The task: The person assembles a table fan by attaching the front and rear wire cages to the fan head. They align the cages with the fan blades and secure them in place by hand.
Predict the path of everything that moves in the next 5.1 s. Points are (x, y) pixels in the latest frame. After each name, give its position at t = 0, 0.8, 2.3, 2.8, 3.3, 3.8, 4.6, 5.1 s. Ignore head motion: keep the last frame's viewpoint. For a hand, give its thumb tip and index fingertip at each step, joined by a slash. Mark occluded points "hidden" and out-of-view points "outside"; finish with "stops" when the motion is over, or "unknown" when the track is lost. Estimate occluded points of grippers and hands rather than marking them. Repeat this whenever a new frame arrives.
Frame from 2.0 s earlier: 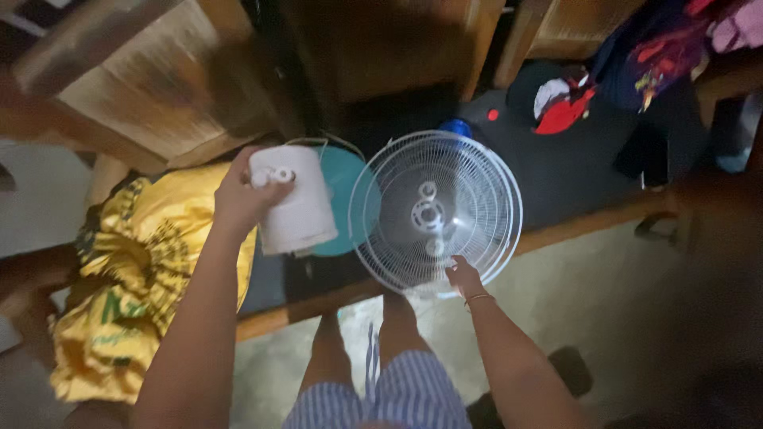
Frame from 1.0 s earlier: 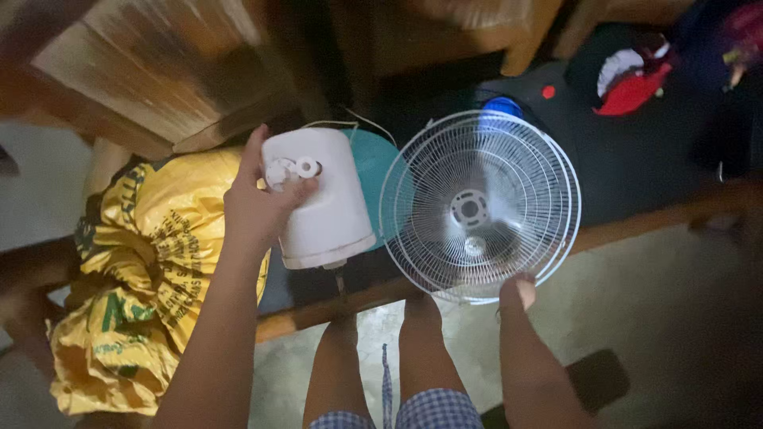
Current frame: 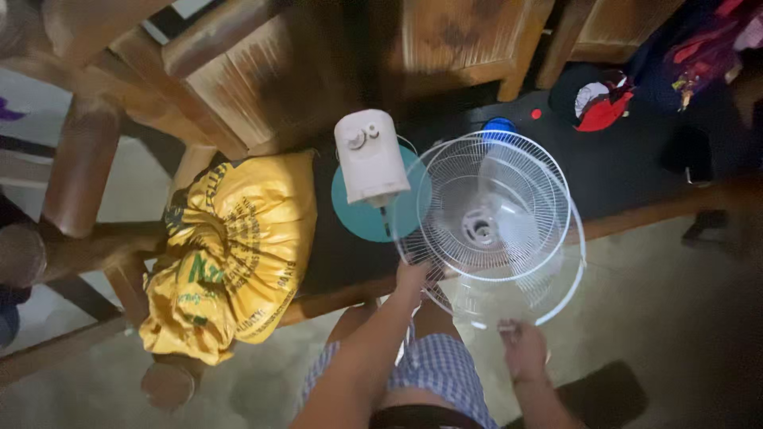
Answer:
white rear wire cage: (486, 235) (400, 233) (386, 194) (393, 194) (395, 193) (404, 201) (411, 191) (400, 191)
left hand: (430, 263)/(416, 254) (299, 250)/(301, 236) (283, 219)/(275, 207) (284, 230)/(287, 202) (288, 233)/(285, 209) (289, 231)/(297, 206) (294, 217)/(301, 190) (305, 238)/(300, 204)
right hand: (503, 327)/(504, 320) (494, 267)/(519, 244) (375, 206)/(390, 195) (374, 200)/(392, 196) (375, 198)/(401, 189) (378, 203)/(402, 195) (389, 197)/(400, 196) (379, 199)/(403, 192)

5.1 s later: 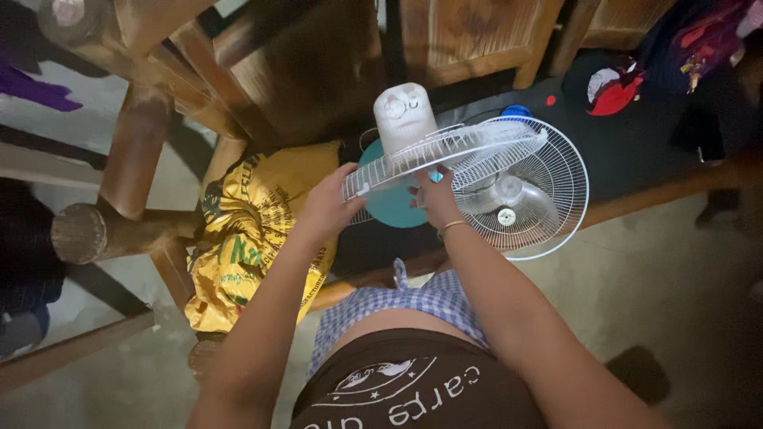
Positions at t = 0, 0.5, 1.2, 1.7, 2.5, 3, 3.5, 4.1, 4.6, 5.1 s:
white rear wire cage: (439, 161) (421, 171) (429, 171) stops
white plastic lock ring: hidden hidden hidden hidden (428, 200) (427, 182) (428, 183) (424, 185) hidden hidden
left hand: (359, 198)/(353, 166) (346, 197)/(335, 182) (336, 193)/(335, 171) (335, 193)/(334, 170) (338, 182)/(333, 169) (333, 183)/(334, 170) (331, 184)/(333, 172) stops
right hand: (417, 170)/(437, 167) (401, 182)/(423, 170) (426, 169)/(420, 178) (419, 168)/(419, 173) (414, 199)/(431, 187) (407, 176)/(429, 174) (409, 183)/(430, 179) (421, 178)/(410, 190) (416, 179)/(422, 182) (427, 181)/(443, 173)

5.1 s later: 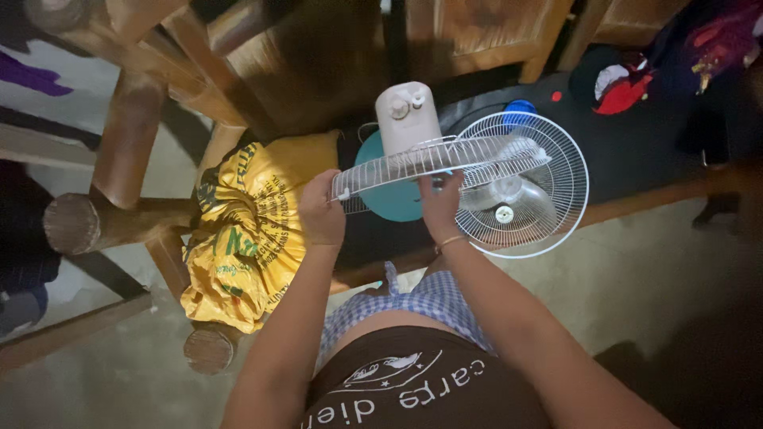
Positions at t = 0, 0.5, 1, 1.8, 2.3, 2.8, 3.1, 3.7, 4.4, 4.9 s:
white rear wire cage: (434, 166) (435, 162) (437, 158) (432, 156) (432, 159) (434, 159) (437, 153) (433, 164) (422, 178) (428, 177)
left hand: (333, 186)/(335, 172) (338, 185)/(335, 173) (341, 180)/(336, 171) (336, 176)/(342, 169) (338, 181)/(340, 170) (337, 183)/(338, 169) (341, 186)/(342, 173) (332, 194)/(334, 173) (409, 178)/(413, 170) (415, 180)/(407, 172)
right hand: (431, 177)/(447, 169) (423, 177)/(437, 167) (414, 169)/(428, 165) (395, 178)/(411, 164) (411, 171)/(425, 170) (410, 175)/(422, 173) (410, 169)/(421, 173) (428, 187)/(431, 178) (417, 189)/(417, 178) (423, 194)/(421, 184)

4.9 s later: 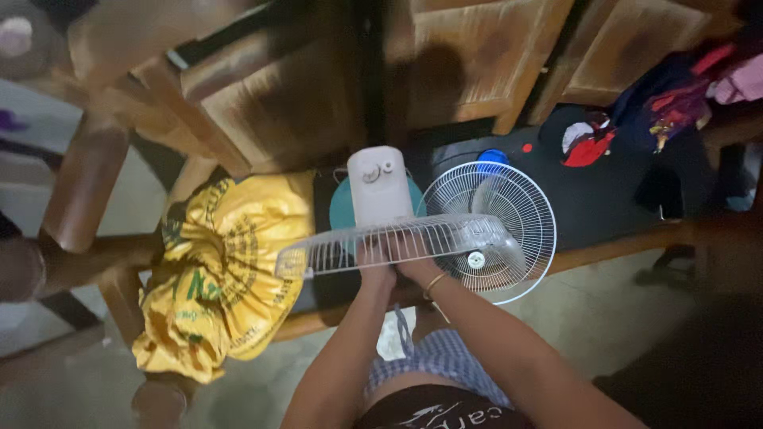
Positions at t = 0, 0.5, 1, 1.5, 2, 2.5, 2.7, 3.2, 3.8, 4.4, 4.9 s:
white rear wire cage: (396, 240) (391, 249) (385, 245) (380, 243) (374, 244) (380, 255) (377, 252) (361, 228) stops
translucent fan blade: (483, 232) (483, 232) (483, 232) (483, 232) (483, 232) (483, 232) (483, 232) (483, 232) (466, 235) (514, 335) (385, 324)
left hand: (384, 236)/(377, 227) (389, 238)/(376, 239) (370, 234)/(381, 235) (379, 234)/(374, 229) (384, 233)/(366, 231) (384, 245)/(363, 237) (381, 248)/(363, 242) (332, 292)/(323, 286) (336, 334)/(327, 328) (379, 331)/(376, 317) (379, 304)/(364, 280)
right hand: (393, 247)/(392, 236) (393, 261)/(390, 246) (377, 251)/(388, 241) (391, 243)/(392, 234) (385, 238)/(381, 229) (384, 246)/(369, 244) (370, 256)/(369, 247) (496, 258)/(512, 246) (492, 255)/(495, 231) (508, 333)/(532, 309) (438, 296)/(420, 270)

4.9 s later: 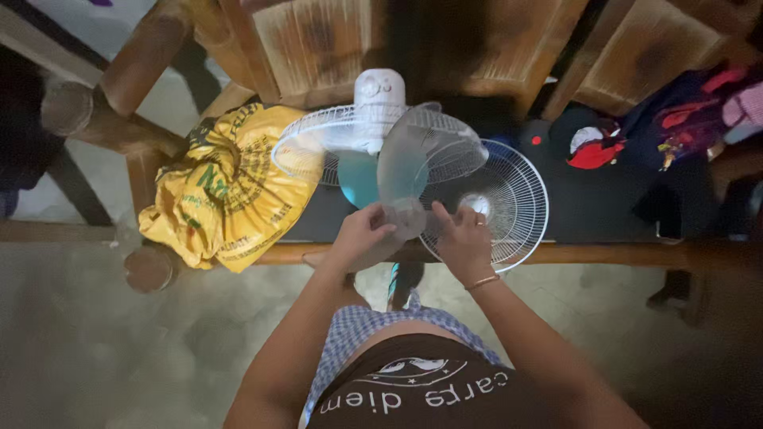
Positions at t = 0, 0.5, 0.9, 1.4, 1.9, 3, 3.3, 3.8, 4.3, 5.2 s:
white rear wire cage: (379, 141) (379, 141) (379, 141) (379, 141) (379, 141) (379, 141) (379, 141) (379, 141) (379, 141) (414, 163)
translucent fan blade: (405, 218) (412, 232) (428, 262) (442, 288) (425, 261) (404, 226) (403, 214) (402, 215) (403, 207) (398, 185)
left hand: (394, 227)/(384, 206) (394, 235)/(394, 225) (401, 247)/(406, 235) (429, 275)/(424, 262) (403, 269)/(398, 258) (398, 198)/(395, 195) (401, 198)/(399, 197) (402, 200)/(399, 202) (385, 194)/(383, 193) (375, 167)/(380, 135)
right hand: (447, 238)/(437, 206) (439, 249)/(452, 224) (447, 264)/(451, 244) (429, 273)/(434, 258) (414, 259)/(425, 245) (414, 230)/(405, 218) (418, 220)/(408, 205) (416, 215)/(406, 205) (416, 213)/(414, 207) (416, 187)/(406, 183)

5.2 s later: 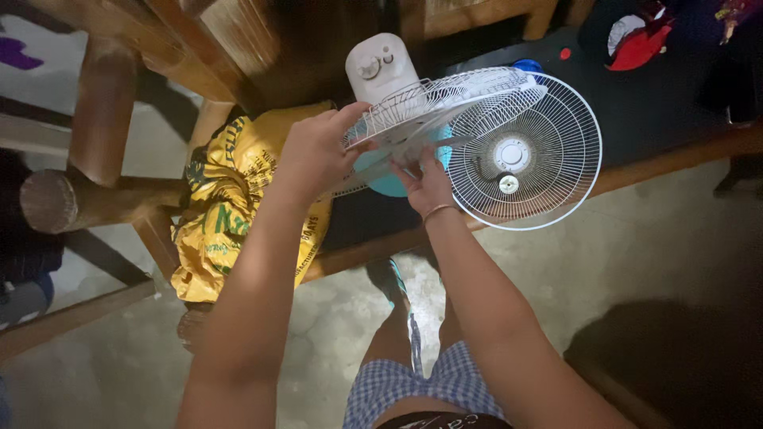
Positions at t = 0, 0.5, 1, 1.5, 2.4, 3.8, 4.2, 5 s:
white rear wire cage: (417, 123) (427, 124) (418, 112) (418, 114) (408, 136) stops
small white blade cap: (508, 184) (508, 184) (503, 186) (481, 183) (424, 175) stops
left hand: (373, 144)/(368, 105) (380, 150)/(360, 86) (380, 144)/(361, 84) (378, 143)/(356, 87) (380, 157)/(363, 121) (387, 168)/(368, 159) (380, 164)/(379, 158) (382, 164)/(378, 157)
right hand: (429, 146)/(417, 144) (445, 179)/(440, 180) (502, 185)/(497, 163) (453, 194)/(457, 186) (416, 174)/(432, 165) (409, 178)/(432, 165) (437, 168)/(421, 177) (439, 166)/(426, 168)

